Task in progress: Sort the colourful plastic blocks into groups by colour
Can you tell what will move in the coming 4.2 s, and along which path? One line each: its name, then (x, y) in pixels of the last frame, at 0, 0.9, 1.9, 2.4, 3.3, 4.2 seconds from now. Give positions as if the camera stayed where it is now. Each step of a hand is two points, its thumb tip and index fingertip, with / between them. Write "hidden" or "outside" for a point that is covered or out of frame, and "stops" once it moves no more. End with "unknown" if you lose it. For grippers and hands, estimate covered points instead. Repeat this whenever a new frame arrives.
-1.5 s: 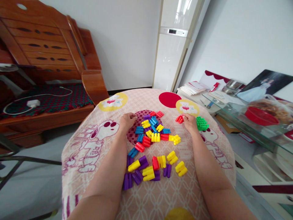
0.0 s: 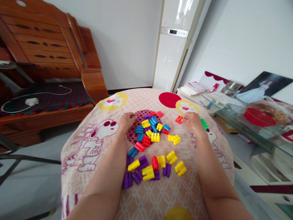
red block: (182, 119) (186, 123) (181, 122) (181, 122) hidden hidden
red block: (147, 140) (147, 140) (147, 140) (145, 143) (183, 124) (180, 120)
right hand: (184, 120)/(181, 120) (188, 121)/(188, 123) (151, 138)/(145, 134) (147, 144)/(139, 140) (185, 119)/(181, 122) (164, 115)/(163, 115)

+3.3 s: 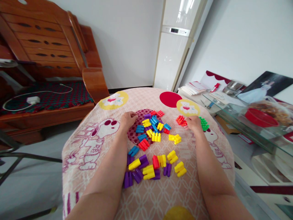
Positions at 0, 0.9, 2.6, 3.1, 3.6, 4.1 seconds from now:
red block: (154, 113) (154, 113) hidden (157, 112) (178, 111) (176, 119)
right hand: (185, 119)/(182, 121) (164, 114)/(163, 115) unknown

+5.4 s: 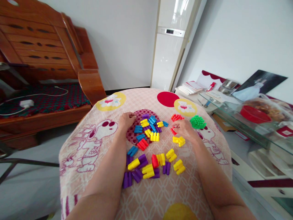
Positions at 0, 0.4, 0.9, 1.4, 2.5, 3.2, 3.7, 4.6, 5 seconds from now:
red block: (174, 131) (182, 122) (179, 123) hidden hidden hidden hidden hidden hidden
red block: (155, 161) (155, 161) (155, 161) (153, 158) (182, 121) (178, 123) hidden hidden hidden
red block: (142, 144) (142, 144) (142, 144) (142, 144) (142, 144) (142, 144) (142, 144) (174, 114) (171, 118)
right hand: (175, 129)/(171, 128) (185, 122)/(182, 122) (181, 123)/(177, 122) (155, 160)/(150, 156) (182, 125)/(181, 124) (177, 124)/(176, 125) (158, 132)/(156, 133) (174, 114)/(172, 114) (171, 115)/(169, 116)

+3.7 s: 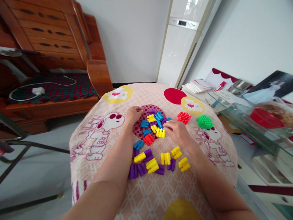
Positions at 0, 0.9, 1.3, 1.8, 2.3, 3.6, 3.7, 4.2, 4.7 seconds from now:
red block: (149, 139) (181, 112) (177, 115) (178, 116) hidden hidden hidden hidden hidden
yellow block: (161, 133) (161, 133) (161, 133) (161, 133) (161, 133) (161, 133) (161, 133) (153, 135) (172, 126)
right hand: (164, 128)/(162, 129) (181, 111)/(179, 112) (177, 113)/(175, 113) (185, 108)/(184, 110) (175, 116)/(174, 117) (177, 131)/(173, 126) (176, 135)/(174, 130) (151, 139)/(149, 133) (174, 129)/(172, 123)

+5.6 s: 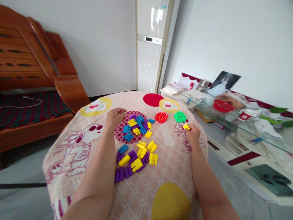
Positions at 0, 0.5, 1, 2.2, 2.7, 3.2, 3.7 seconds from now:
yellow block: (132, 122) (132, 122) (158, 125) (193, 127) (191, 128) (190, 128) (186, 128)
left hand: (125, 114)/(126, 112) (131, 121)/(132, 120) (157, 127)/(159, 122) (138, 113)/(137, 111) (134, 113)/(134, 112) (133, 115)/(133, 113) (132, 116)/(132, 114)
right hand: (186, 128)/(186, 125) (184, 124)/(186, 120) (161, 130)/(157, 122) (193, 128)/(195, 130) (189, 130)/(191, 128) (188, 127)/(192, 124) (151, 146)/(149, 144)

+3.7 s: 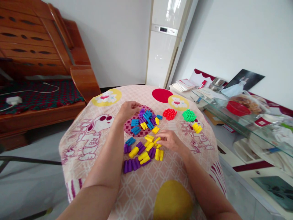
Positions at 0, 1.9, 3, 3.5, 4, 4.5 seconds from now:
yellow block: (158, 142) (198, 129) (198, 129) hidden hidden hidden
yellow block: (149, 138) (149, 138) (161, 136) (194, 131) (197, 132) (199, 130)
left hand: (141, 109)/(141, 108) (139, 108)/(138, 107) (135, 110)/(135, 109) stops
right hand: (158, 141)/(155, 140) (199, 121)/(197, 123) (164, 136)/(161, 134) (196, 133)/(196, 130) (197, 135)/(198, 133) (198, 133)/(199, 133)

